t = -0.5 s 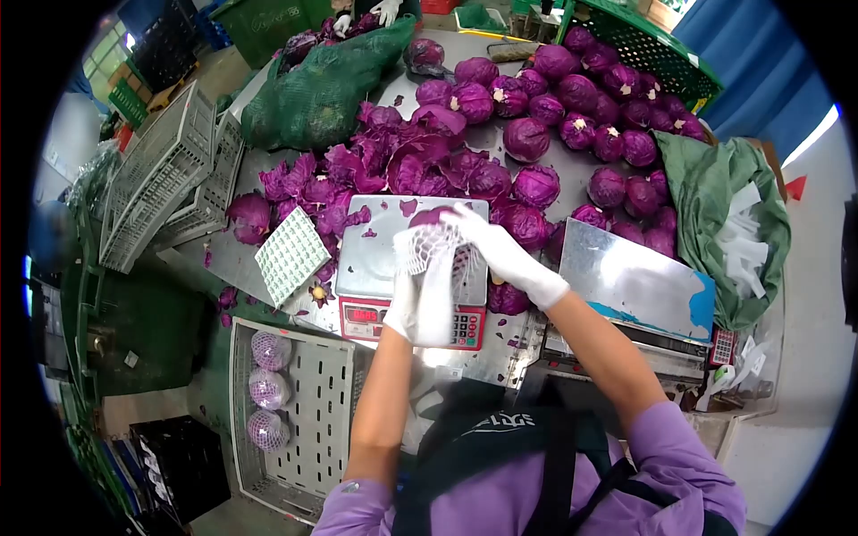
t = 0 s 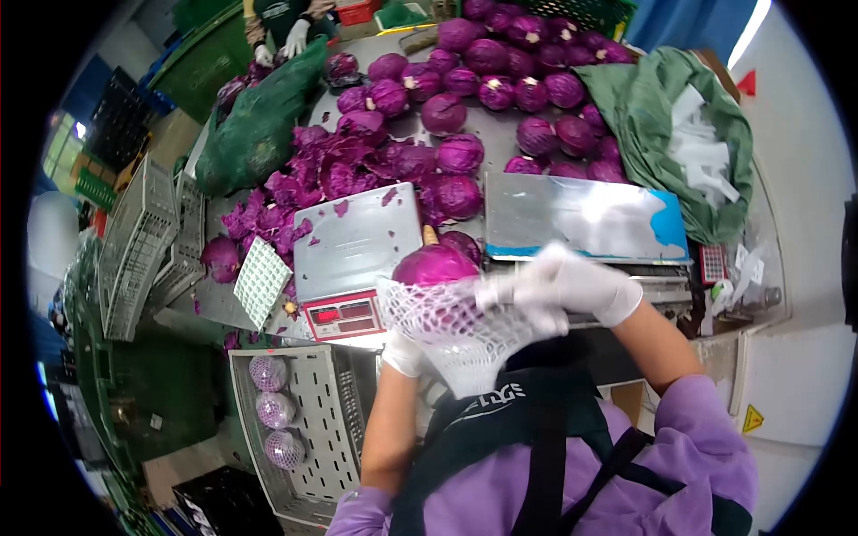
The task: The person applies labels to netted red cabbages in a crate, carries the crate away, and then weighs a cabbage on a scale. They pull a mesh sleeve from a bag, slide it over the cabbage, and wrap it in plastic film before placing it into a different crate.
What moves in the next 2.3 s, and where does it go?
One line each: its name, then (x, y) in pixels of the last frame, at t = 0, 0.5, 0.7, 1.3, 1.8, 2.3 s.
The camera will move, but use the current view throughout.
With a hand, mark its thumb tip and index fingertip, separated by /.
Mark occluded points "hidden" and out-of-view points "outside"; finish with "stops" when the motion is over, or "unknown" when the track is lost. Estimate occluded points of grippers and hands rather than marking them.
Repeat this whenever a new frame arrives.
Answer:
red cabbage: (437, 285) (564, 240) (613, 220) (623, 228) stops
white foam mesh sleeve: (459, 328) (555, 236) (600, 217) (604, 227) stops
clear plastic film: hidden hidden hidden (608, 286) (610, 296) (623, 205)
left hand: (411, 282)/(445, 266) (522, 224)/(546, 219) (580, 207)/(585, 218) (502, 283)/(526, 259) (531, 290)/(534, 283) (587, 186)/(574, 172)
right hand: (513, 292)/(487, 301) (626, 220)/(608, 209) (646, 220)/(636, 201) (678, 280)/(672, 255) (672, 290)/(668, 285) (661, 211)/(656, 174)

